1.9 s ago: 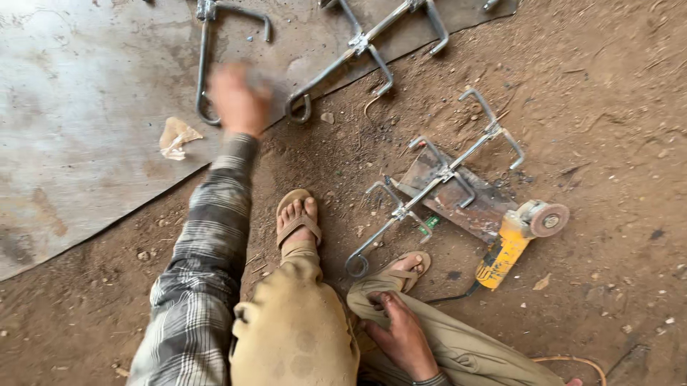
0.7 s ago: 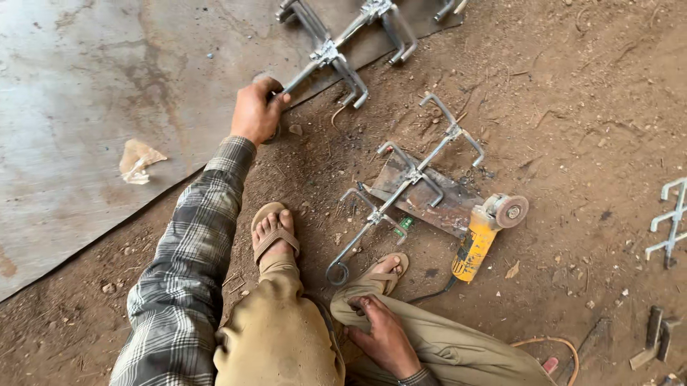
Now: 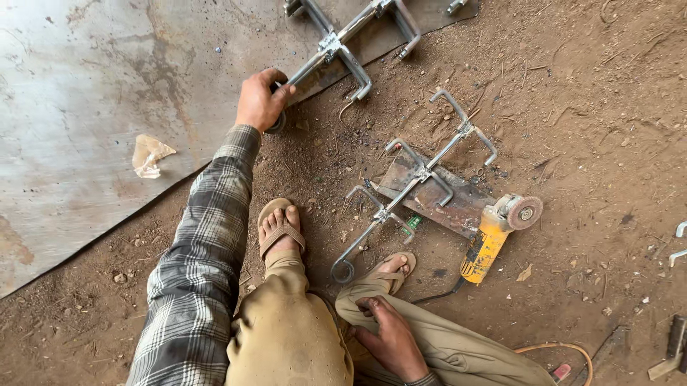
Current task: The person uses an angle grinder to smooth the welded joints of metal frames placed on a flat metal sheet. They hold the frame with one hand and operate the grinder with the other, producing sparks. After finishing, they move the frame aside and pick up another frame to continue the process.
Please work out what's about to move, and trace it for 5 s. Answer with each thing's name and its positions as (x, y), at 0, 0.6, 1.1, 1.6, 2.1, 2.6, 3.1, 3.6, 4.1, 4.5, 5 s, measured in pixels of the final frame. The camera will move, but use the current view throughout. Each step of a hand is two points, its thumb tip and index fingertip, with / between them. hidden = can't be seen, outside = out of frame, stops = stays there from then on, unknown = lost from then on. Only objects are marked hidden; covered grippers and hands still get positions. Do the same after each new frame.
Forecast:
bundle of dark steel hook frames: (363, 27) (363, 27) (363, 27) (363, 27) (363, 27) (363, 27) (363, 27) (315, 64) (334, 58) (403, 32) hidden
steel hook frame with loop end: (421, 176) (421, 176) (421, 176) (415, 164) (336, 43) (335, 44) hidden hidden hidden hidden hidden
left hand: (295, 87)/(289, 81) (279, 87)/(279, 83) (351, 253)/(347, 239) (327, 210)/(315, 214) (305, 85)/(295, 95) (296, 91)/(285, 88) (284, 84)/(272, 72) (270, 110)/(266, 96) (278, 109)/(277, 104) (315, 140)/(318, 127) (366, 84)/(344, 50)
right hand: (356, 331)/(359, 303) (355, 329)/(361, 302) (354, 334)/(359, 305) (358, 335)/(362, 304) (355, 335)/(359, 305) (355, 334)/(359, 304) (357, 333)/(360, 305) (355, 336)/(359, 308) (351, 313)/(357, 290) (344, 135)/(353, 115) outside

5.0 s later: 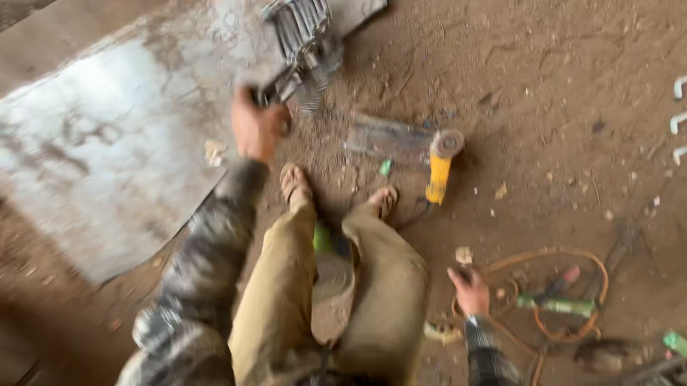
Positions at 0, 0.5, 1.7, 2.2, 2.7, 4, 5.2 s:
bundle of dark steel hook frames: (301, 48) (335, 109) outside outside outside outside outside
pale silver hook frame: (680, 120) (680, 120) (680, 120) (680, 120) (680, 120) outside outside
left hand: (278, 105)/(265, 91) (273, 147)/(265, 123) outside outside outside outside outside
right hand: (451, 274)/(445, 264) (430, 363)/(430, 360) outside outside outside outside outside

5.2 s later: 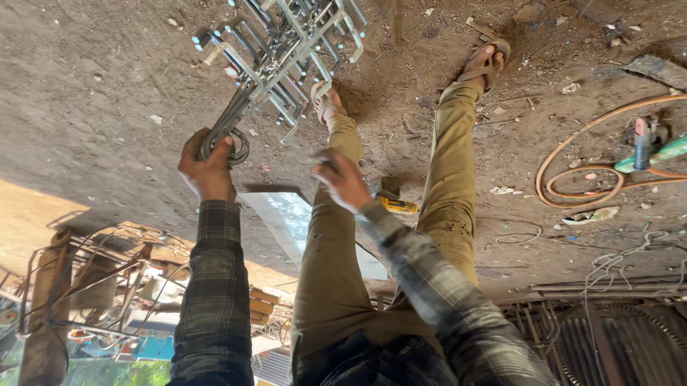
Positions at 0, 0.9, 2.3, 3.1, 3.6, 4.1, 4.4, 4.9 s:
bundle of dark steel hook frames: (274, 56) (250, 75) (278, 47) (278, 33) stops
pale silver hook frame: (304, 51) (283, 64) (293, 51) (286, 40) (295, 21) (279, 43) (280, 39) (276, 45)
left hand: (230, 139)/(208, 127) (221, 149)/(209, 137) (239, 111)/(236, 107) (237, 94)/(232, 94) (224, 113)/(219, 111) (237, 92)/(238, 89) (235, 86)/(238, 85) (230, 90)/(234, 84)
right hand: (311, 163)/(307, 156) (432, 187)/(434, 183) (316, 41)/(314, 35) (332, 13)/(329, 6) (337, 5)/outside (328, 15)/(327, 9) (329, 16)/(328, 10) (317, 27)/(316, 19)

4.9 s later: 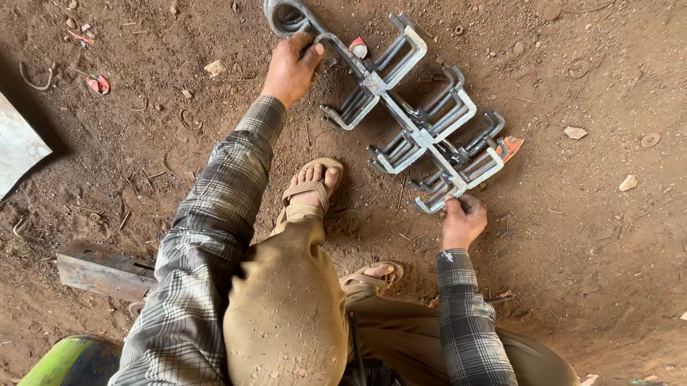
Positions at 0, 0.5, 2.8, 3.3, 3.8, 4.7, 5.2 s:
bundle of dark steel hook frames: (413, 116) (412, 122) hidden hidden (410, 117) (453, 195) (494, 226)
pale silver hook frame: (424, 138) (425, 142) (422, 136) (420, 137) (422, 136) (525, 225) (578, 276)
left hand: (325, 41)/(324, 40) (310, 44)/(319, 40) unknown
right hand: (451, 188)/(460, 187) (464, 185)/(466, 180) (451, 186)/(458, 189) (449, 185)/(458, 187) (378, 160)/(392, 142) (471, 334)/(496, 306) outside/(563, 365)

